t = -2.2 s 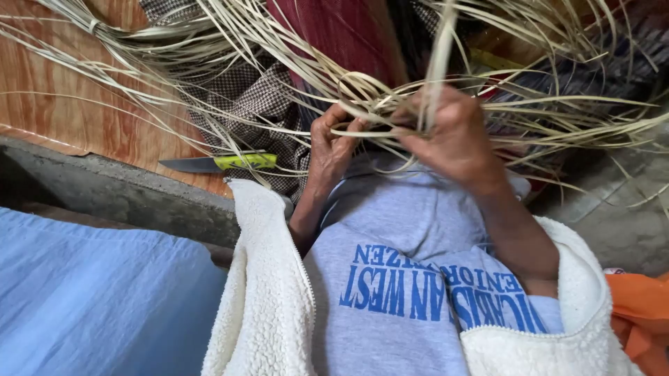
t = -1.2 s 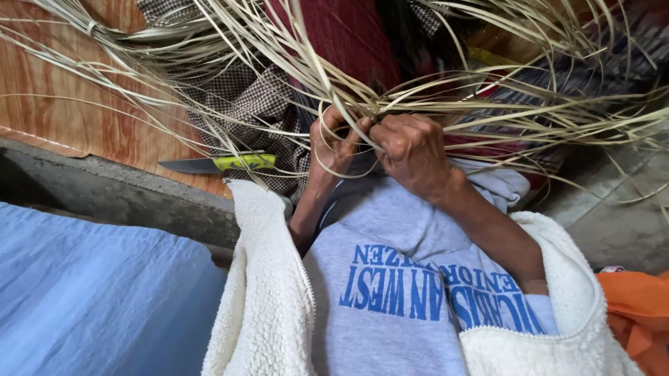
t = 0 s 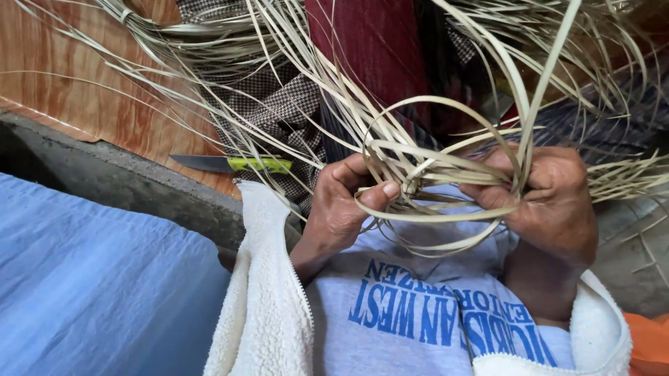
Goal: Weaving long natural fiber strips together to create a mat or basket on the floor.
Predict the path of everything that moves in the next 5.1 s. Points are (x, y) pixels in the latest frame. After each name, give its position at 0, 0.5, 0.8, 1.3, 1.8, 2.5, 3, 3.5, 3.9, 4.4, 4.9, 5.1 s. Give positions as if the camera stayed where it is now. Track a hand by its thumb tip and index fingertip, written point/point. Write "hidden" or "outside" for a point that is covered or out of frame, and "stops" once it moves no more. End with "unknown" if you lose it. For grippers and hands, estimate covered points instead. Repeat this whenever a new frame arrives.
partly woven bunch of pale fiber strips: (409, 185) (408, 191) (408, 192) (406, 187) (405, 186) (408, 179) (408, 173) (409, 170) (406, 171) (405, 163) stops
left hand: (394, 192)/(397, 174) (391, 194)/(399, 177) (391, 194)/(396, 185) (382, 193)/(390, 181) (385, 190)/(390, 171) (390, 187)/(395, 169) (388, 185)/(385, 171) (389, 184)/(389, 165) (388, 179)/(393, 160) (379, 173)/(383, 164) (388, 171)/(392, 155) (384, 167)/(387, 153)
right hand: (469, 199)/(470, 189) (472, 217)/(474, 202) (467, 215)/(473, 205) (464, 214)/(471, 208) (474, 197)/(475, 191) (479, 178)/(475, 175) (472, 170)/(478, 174) (468, 166)/(474, 164) (470, 154)/(476, 153) (478, 160)/(484, 106) (400, 248)/(431, 186) (397, 230)/(415, 196)

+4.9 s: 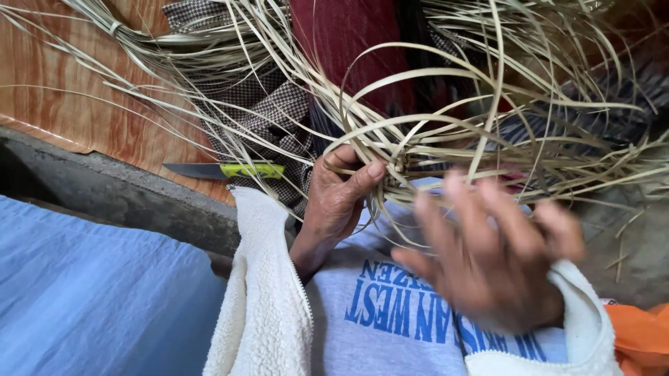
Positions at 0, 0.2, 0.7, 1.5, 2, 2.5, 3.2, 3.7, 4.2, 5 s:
partly woven bunch of pale fiber strips: (395, 167) (393, 165) (392, 165) (391, 166) (386, 167) (389, 166) (386, 122) (378, 112) (360, 103) (358, 99)
left hand: (379, 173)/(382, 157) (375, 169)/(377, 155) (373, 168)/(378, 153) (371, 169)/(378, 153) (369, 168)/(375, 154) (370, 171)/(373, 156) (386, 133)/(384, 124) (381, 122)/(376, 119) (360, 111)/(354, 105) (363, 105)/(356, 106)
right hand: (392, 249)/(421, 187) (389, 231)/(406, 197) (382, 234)/(372, 205) (384, 237)/(386, 210) (382, 243)/(384, 218) (380, 249)/(384, 220) (586, 203)/(591, 177) (407, 168)/(415, 138) (364, 146)/(363, 108) (378, 135)/(365, 111)

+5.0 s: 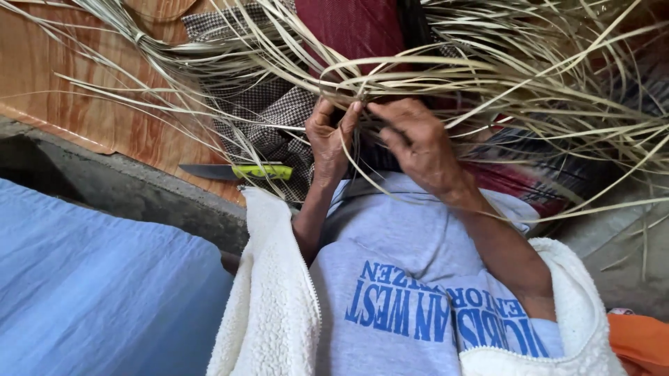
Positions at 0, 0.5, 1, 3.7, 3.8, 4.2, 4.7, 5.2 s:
partly woven bunch of pale fiber strips: (361, 97) (361, 94) (363, 93) (362, 105) (363, 100) (362, 101) (351, 100) (347, 100)
left hand: (366, 103)/(359, 104) (365, 109)/(361, 105) (363, 104)/(360, 100) (311, 175)/(317, 175) (325, 125)/(299, 113) (331, 118)/(325, 118) (346, 103)/(345, 106) (334, 96)/(332, 100)
right hand: (380, 132)/(367, 108) (370, 82)/(380, 86) (376, 114)/(368, 109) (337, 190)/(301, 156) (352, 223)/(304, 136) (381, 112)/(388, 92) (357, 119)/(350, 109) (360, 119)/(351, 110)

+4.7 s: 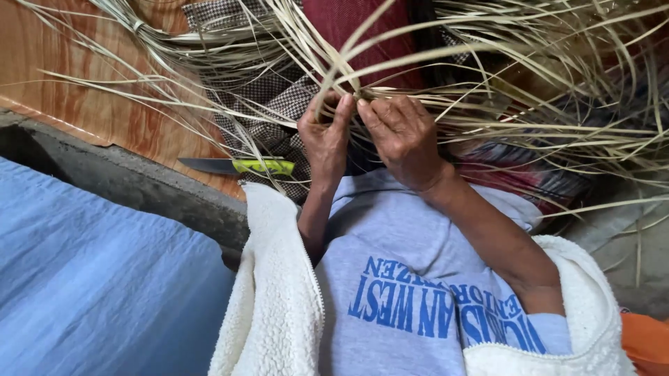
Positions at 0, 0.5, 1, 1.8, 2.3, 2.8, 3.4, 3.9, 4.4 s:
partly woven bunch of pale fiber strips: (358, 95) (353, 94) (354, 91) (344, 81) (364, 83) (360, 99) (354, 95) (356, 94) (361, 92)
left hand: (352, 98)/(351, 100) (339, 91)/(337, 94) (351, 94)/(349, 101) (336, 89)/(336, 94) (365, 91)/(363, 84) (351, 103)/(350, 94) (337, 110)/(336, 114) (335, 98)/(343, 107) (354, 99)/(352, 114)
right hand: (363, 114)/(356, 103) (366, 114)/(357, 105) (370, 116)/(356, 103) (533, 134)/(516, 115) (461, 186)/(458, 149) (376, 137)/(368, 103) (374, 134)/(361, 99) (374, 140)/(362, 102) (377, 141)/(364, 103)

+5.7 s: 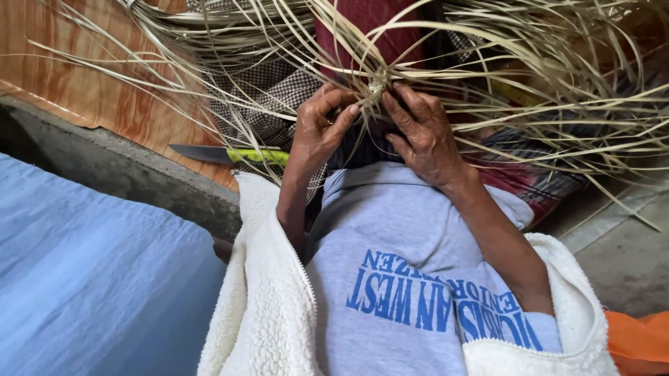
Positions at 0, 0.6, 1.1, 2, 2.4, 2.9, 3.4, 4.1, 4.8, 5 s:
partly woven bunch of pale fiber strips: (374, 87) (375, 89) (377, 89) (383, 99) (386, 100) (389, 100) (390, 99) (387, 102) stops
left hand: (358, 110)/(362, 103) (366, 112)/(366, 108) (373, 113)/(371, 115) (372, 114)/(377, 113) (376, 112)/(376, 112) (379, 114)/(382, 115) (382, 114)/(381, 116) (384, 116)/(385, 114) stops
right hand: (383, 134)/(381, 97) (385, 136)/(381, 99) (364, 114)/(359, 105) (374, 167)/(372, 151) (401, 142)/(401, 140) (388, 137)/(391, 133) (373, 134)/(373, 125) (377, 112)/(377, 103) (385, 159)/(381, 159) (393, 162)/(395, 163)

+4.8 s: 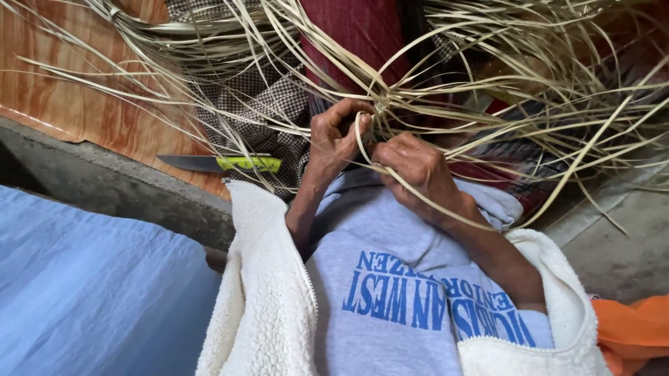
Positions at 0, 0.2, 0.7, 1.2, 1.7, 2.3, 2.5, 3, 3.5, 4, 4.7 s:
partly woven bunch of pale fiber strips: (380, 103) (379, 103) (375, 103) (371, 95) (369, 92) (373, 96) (372, 97) (379, 100) (384, 100) stops
left hand: (369, 115)/(374, 111) (373, 113)/(371, 109) (370, 108)/(369, 106) (364, 97)/(363, 101) (375, 109)/(374, 102) (372, 110)/(374, 102) (372, 111)/(372, 102) (374, 106)/(369, 107) (381, 103)/(373, 107) (381, 106)/(373, 109) (388, 105)/(381, 109)
right hand: (376, 158)/(372, 158) (383, 161)/(385, 161) (378, 126)/(382, 124) (366, 114)/(376, 110) (368, 87)/(370, 88) (382, 98)/(386, 91) (375, 99)/(376, 88) (384, 133)/(385, 134) (406, 140)/(402, 139) (393, 124)/(397, 119) (414, 118)/(418, 93)

